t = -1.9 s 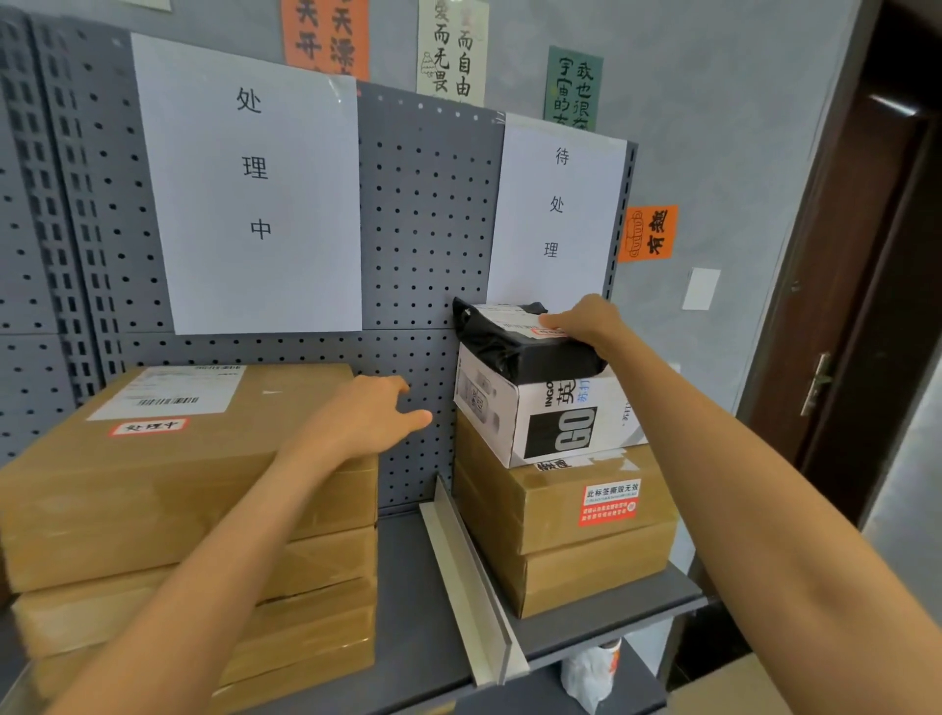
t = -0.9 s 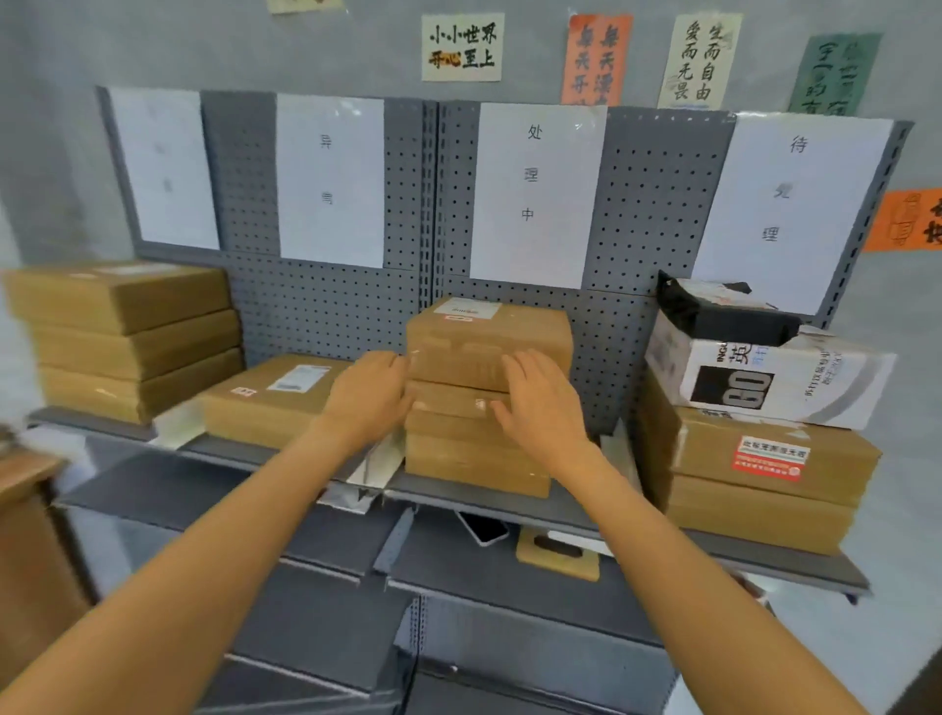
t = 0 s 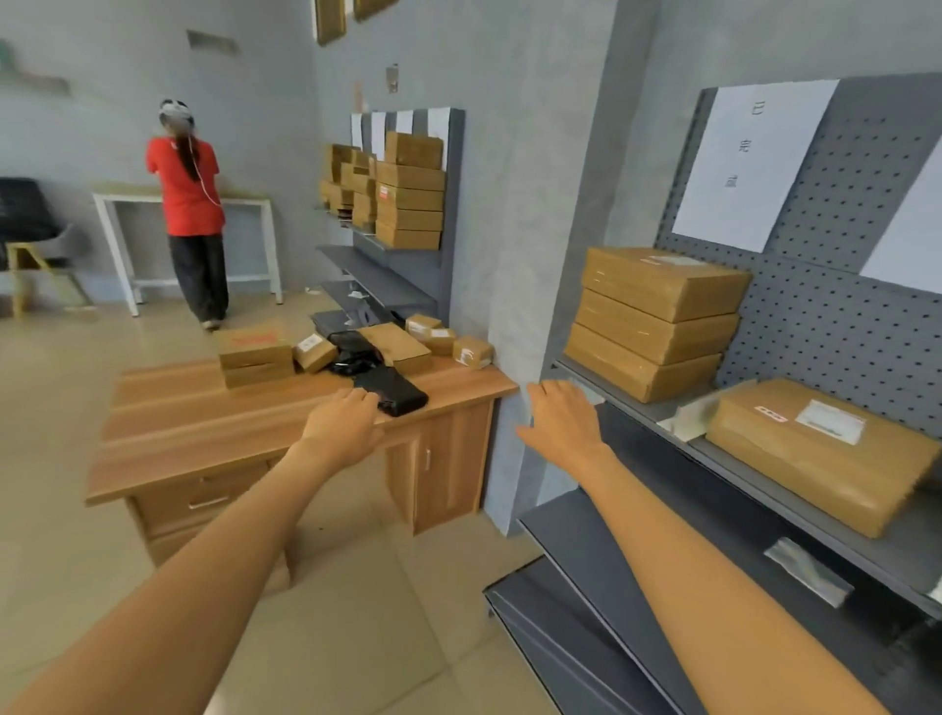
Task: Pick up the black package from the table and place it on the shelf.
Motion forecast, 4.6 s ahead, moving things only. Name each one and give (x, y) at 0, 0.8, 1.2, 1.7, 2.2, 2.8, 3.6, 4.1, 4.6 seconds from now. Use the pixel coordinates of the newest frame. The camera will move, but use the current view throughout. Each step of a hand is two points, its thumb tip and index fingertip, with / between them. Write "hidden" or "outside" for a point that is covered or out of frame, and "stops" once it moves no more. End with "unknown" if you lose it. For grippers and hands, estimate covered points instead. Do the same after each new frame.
black plastic package: (390, 391) (390, 391) (390, 391) (390, 391) (390, 391) (379, 383) (365, 360) (395, 351) (443, 345)
left hand: (382, 424)/(376, 397) (351, 386)/(343, 373) (345, 382)/(337, 371) (339, 394)/(333, 389) (345, 412)/(334, 402) (344, 407)/(334, 403) (350, 356)/(344, 371) (367, 338)/(370, 354) (407, 346)/(404, 341)
right hand: (515, 421)/(531, 395) (413, 369)/(421, 352) (397, 363)/(403, 346) (379, 378)/(388, 367) (368, 398)/(382, 381) (380, 369)/(382, 375) (376, 343)/(374, 358) (395, 344)/(398, 351) (447, 331)/(451, 344)

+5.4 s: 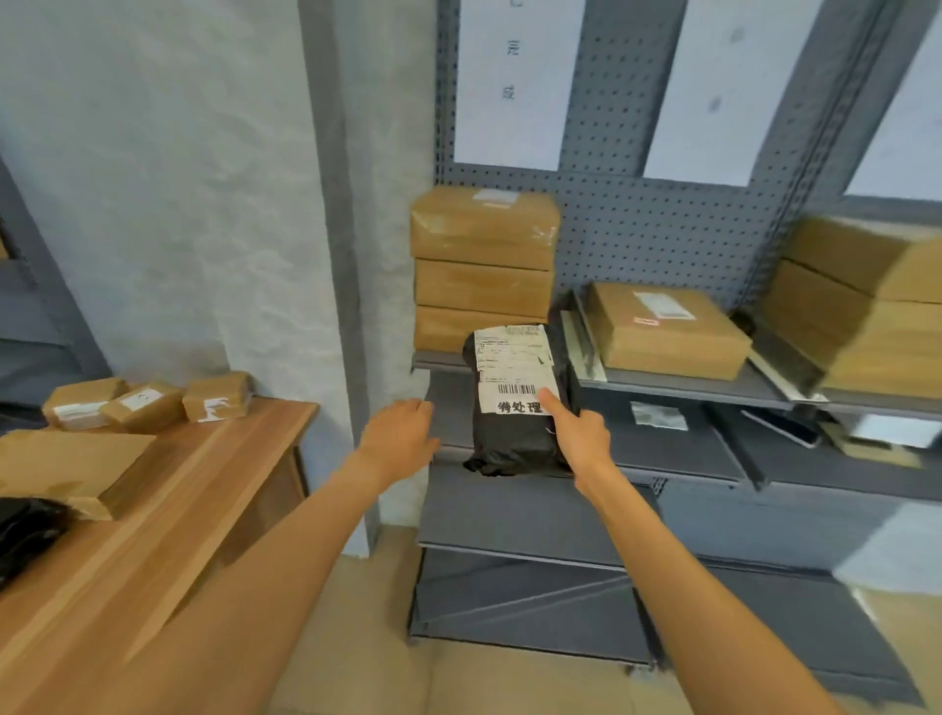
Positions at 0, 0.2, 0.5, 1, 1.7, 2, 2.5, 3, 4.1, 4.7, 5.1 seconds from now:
black plastic package: (520, 398) (681, 395) outside outside outside outside outside outside outside outside outside
left hand: (439, 432)/(425, 406) (574, 415)/(563, 381) (787, 426)/(769, 402) outside outside outside outside outside outside outside outside
right hand: (542, 387)/(550, 412) (706, 386)/(711, 418) outside outside outside outside outside outside outside outside outside

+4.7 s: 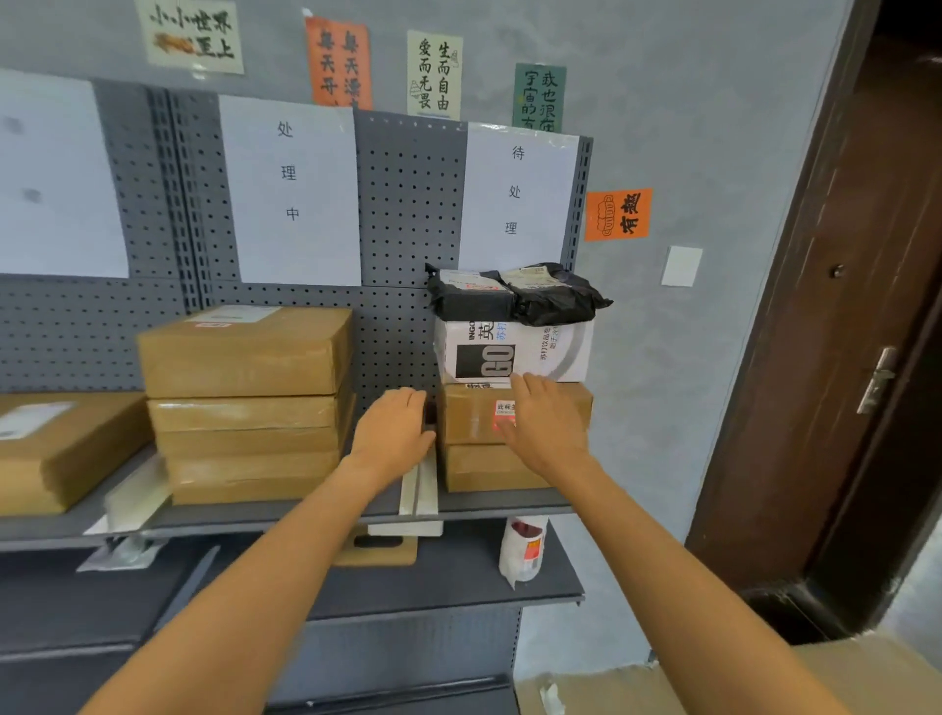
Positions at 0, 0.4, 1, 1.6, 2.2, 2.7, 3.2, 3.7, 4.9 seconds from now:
left hand: (436, 424)/(426, 389) (225, 528)/(204, 487) outside unknown
right hand: (501, 409)/(513, 376) (316, 505)/(332, 444) outside unknown

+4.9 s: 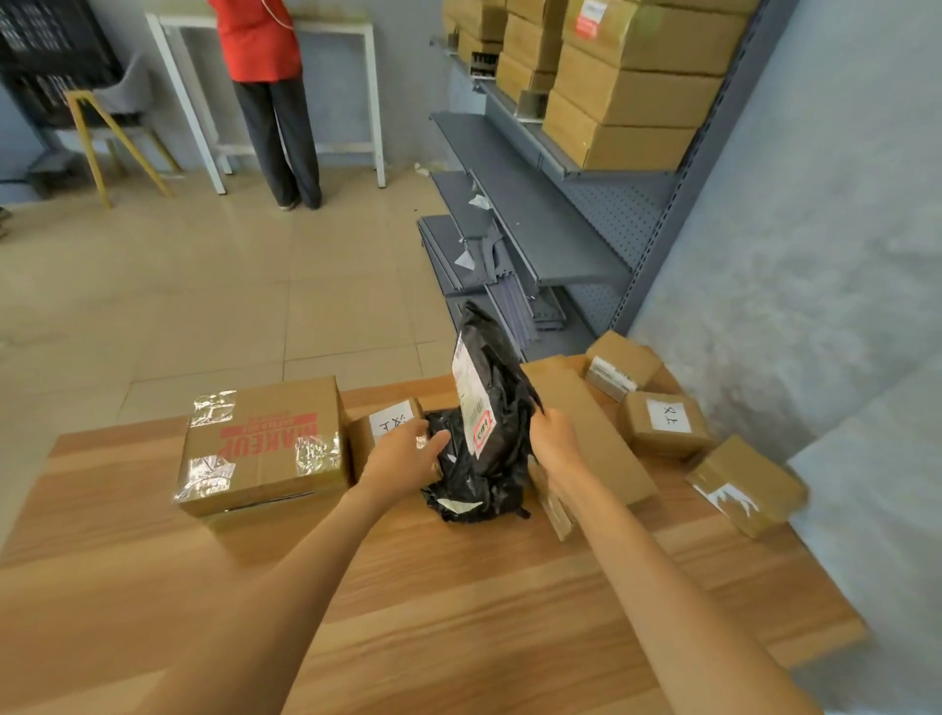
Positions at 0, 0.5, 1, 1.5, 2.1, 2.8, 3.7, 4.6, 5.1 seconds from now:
black plastic package: (490, 392) (504, 383) (579, 397) (779, 494) hidden hidden hidden hidden hidden
left hand: (447, 429)/(432, 427) (471, 402)/(477, 416) (550, 399)/(538, 408) (630, 456)/(628, 395) outside unknown
right hand: (531, 402)/(516, 427) (552, 416)/(532, 405) (597, 394)/(586, 425) (836, 496)/(813, 523) unknown

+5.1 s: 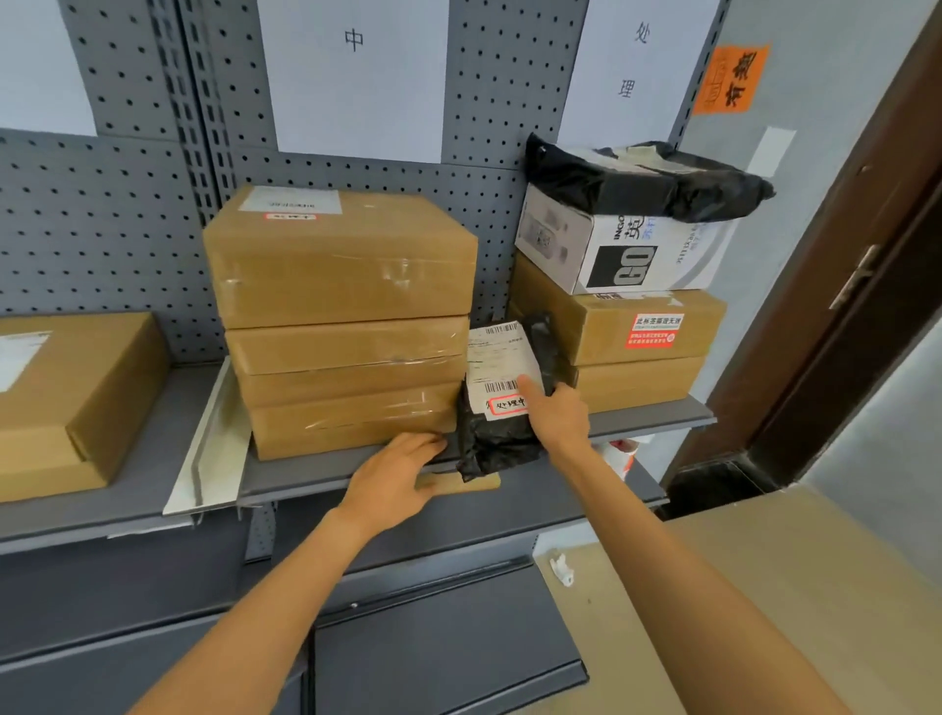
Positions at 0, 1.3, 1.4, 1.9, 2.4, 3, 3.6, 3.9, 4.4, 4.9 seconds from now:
black plastic package: (505, 395) (488, 383) (491, 383) (509, 409) (509, 409) hidden hidden hidden hidden hidden
left hand: (441, 477)/(447, 434) (443, 478)/(448, 436) (442, 478)/(447, 435) (341, 581)/(322, 542) outside unknown
right hand: (523, 374)/(539, 393) (509, 377)/(526, 370) (510, 385)/(526, 376) (457, 518)/(466, 492) outside unknown

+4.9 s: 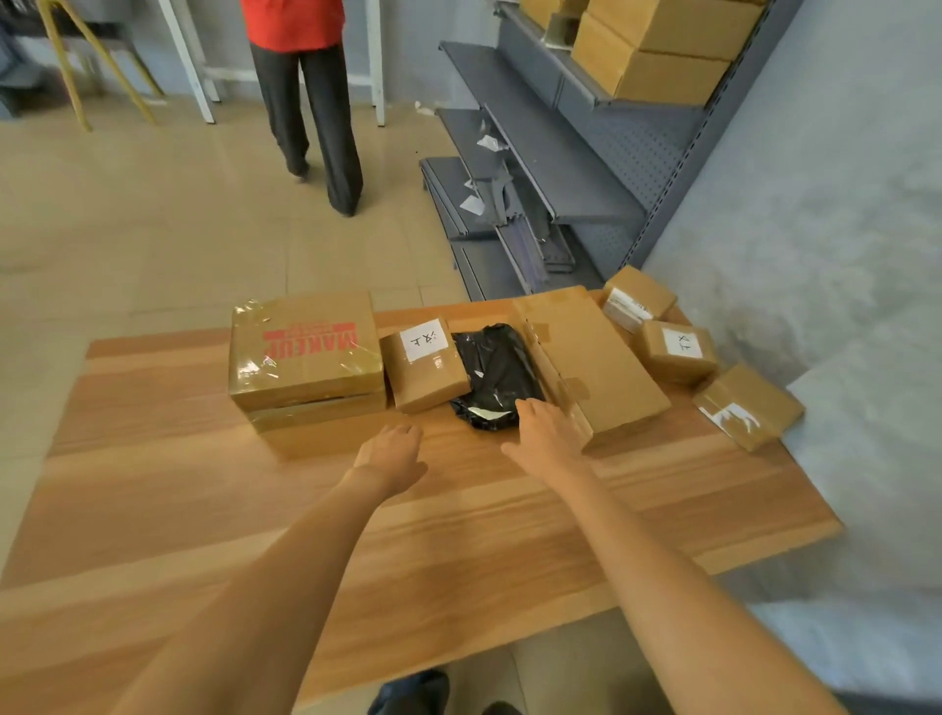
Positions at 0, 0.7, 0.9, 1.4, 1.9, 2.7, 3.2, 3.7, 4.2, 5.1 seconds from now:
black plastic package: (495, 374) (495, 374) (495, 374) (518, 370) (525, 392) (571, 417) (732, 499) outside hidden hidden
left hand: (425, 459)/(417, 433) (451, 456)/(434, 432) (451, 455)/(434, 432) (462, 442)/(448, 431) (503, 394)/(513, 401) (549, 378)/(550, 401) (632, 452)/(640, 413) outside unknown
right hand: (500, 439)/(519, 396) (492, 424)/(502, 385) (501, 416)/(503, 386) (559, 379)/(553, 371) (556, 416)/(550, 406) (598, 395)/(586, 413) (791, 487)/(786, 493) outside unknown

